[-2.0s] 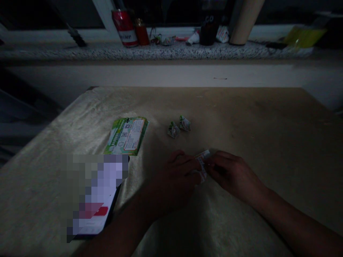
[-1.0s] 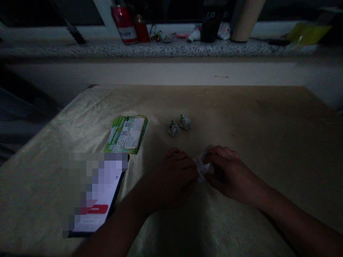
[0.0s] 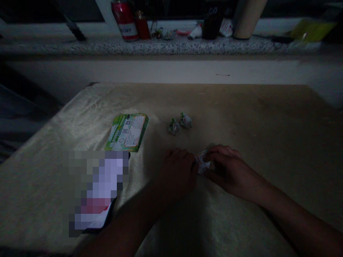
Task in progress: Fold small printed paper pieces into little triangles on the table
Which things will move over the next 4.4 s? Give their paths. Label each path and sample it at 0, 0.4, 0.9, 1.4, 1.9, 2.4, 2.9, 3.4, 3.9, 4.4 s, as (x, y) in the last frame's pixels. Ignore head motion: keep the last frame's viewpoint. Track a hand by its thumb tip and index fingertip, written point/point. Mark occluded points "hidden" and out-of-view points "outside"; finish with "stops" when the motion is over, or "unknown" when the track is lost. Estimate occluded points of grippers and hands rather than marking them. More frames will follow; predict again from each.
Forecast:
left hand: (196, 164)/(194, 168) (195, 164)/(193, 168) (195, 164)/(193, 167) (194, 163)/(193, 165) (194, 163)/(193, 166) (194, 164)/(192, 166) (196, 164)/(193, 166) (200, 167)/(198, 168) (200, 170)/(199, 172) (206, 178)/(199, 170)
right hand: (207, 171)/(204, 164) (207, 170)/(204, 164) (206, 171)/(204, 164) (207, 171)/(204, 164) (208, 172)/(199, 162) (208, 172)/(196, 163) stops

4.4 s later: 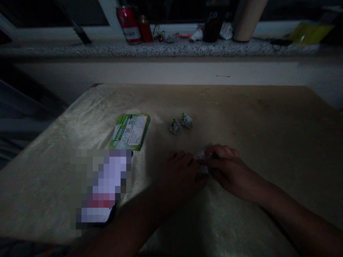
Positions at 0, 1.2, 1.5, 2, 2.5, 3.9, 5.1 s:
left hand: (207, 177)/(199, 169) (201, 169)/(187, 166) (190, 166)/(184, 166) (184, 160)/(184, 162) (193, 170)/(193, 171) (199, 172)/(196, 166) (199, 171)/(202, 166)
right hand: (214, 168)/(196, 162) (208, 171)/(198, 163) (209, 171)/(198, 165) (208, 171)/(198, 165) (208, 172)/(198, 163) (206, 159)/(200, 152) (209, 159)/(207, 151)

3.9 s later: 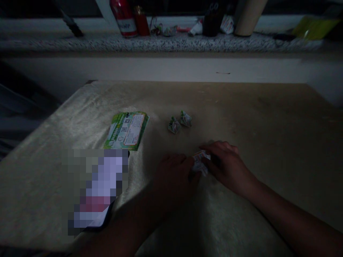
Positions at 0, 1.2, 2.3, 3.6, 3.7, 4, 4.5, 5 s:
folded printed paper piece: (200, 163) (201, 159) (202, 159) (203, 156) (202, 156) (202, 159) (202, 159) (202, 166)
left hand: (198, 172)/(195, 166) (198, 171)/(201, 166) (200, 172)/(203, 168) (189, 178)/(203, 168) (190, 177)/(203, 167) (190, 176)/(203, 168) (187, 174)/(205, 160) (199, 174)/(198, 169)
right hand: (205, 159)/(199, 151) (208, 158)/(206, 151) (209, 161)/(203, 152) (203, 165)/(205, 154) (203, 166)/(206, 155) (197, 175)/(203, 155) (208, 161)/(200, 154) (205, 167)/(202, 167)

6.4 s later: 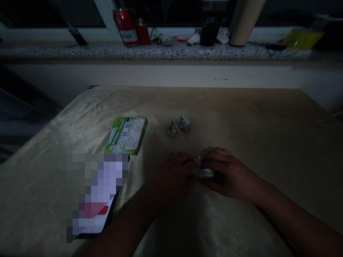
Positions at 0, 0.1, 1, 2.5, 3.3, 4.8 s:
left hand: (196, 177)/(200, 169) (197, 180)/(200, 171) (195, 179)/(196, 175) (193, 165)/(188, 167) (193, 165)/(188, 166) (201, 166)/(192, 165)
right hand: (204, 181)/(199, 173) (203, 181)/(199, 173) (207, 174)/(205, 177) (209, 163)/(213, 167) (206, 166)/(212, 167) (210, 166)/(215, 169)

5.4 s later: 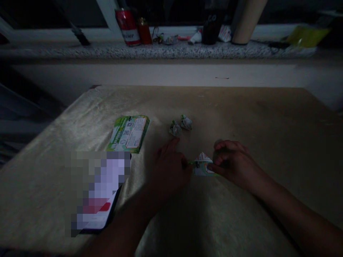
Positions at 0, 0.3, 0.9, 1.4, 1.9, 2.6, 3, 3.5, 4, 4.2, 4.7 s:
folded printed paper piece: (202, 166) (201, 166) (203, 164) (203, 157) (204, 155) (201, 160) (206, 158) (209, 156) (210, 159) (209, 161) (206, 166)
left hand: (188, 165)/(185, 168) (182, 165)/(183, 167) (191, 166)/(193, 164) (192, 160)/(193, 159) (200, 160)/(195, 154) (198, 163)/(198, 159) (194, 160)/(196, 152) (198, 170)/(199, 148) (201, 174)/(205, 162) (196, 176)/(202, 156) (203, 164)/(203, 160)
right hand: (210, 166)/(216, 169) (211, 166)/(216, 168) (210, 163)/(211, 159) (210, 159)/(213, 162) (211, 160)/(211, 152) (209, 176)/(205, 164) (218, 172)/(214, 170) (236, 160)/(231, 159) (219, 168)/(219, 163) (220, 169)/(215, 164) (215, 167)/(210, 170)

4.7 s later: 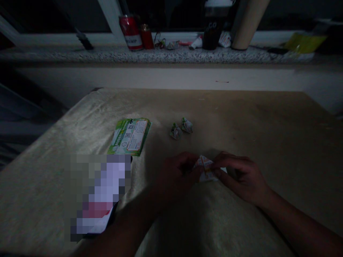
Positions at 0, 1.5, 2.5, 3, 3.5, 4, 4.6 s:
folded printed paper piece: (207, 169) (210, 176) (208, 166) (208, 179) (198, 157) (194, 159) (195, 161)
left hand: (204, 168)/(204, 164) (199, 173)/(206, 176) (201, 168)/(198, 154) (209, 177)/(206, 175) (201, 161)/(197, 158) (204, 167)/(200, 168) (207, 174)/(201, 175)
right hand: (216, 171)/(211, 173) (210, 169)/(207, 171) (220, 161)/(216, 154) (215, 171)/(213, 158) (209, 174)/(208, 159) (217, 175)/(209, 174) (212, 180)/(209, 182)

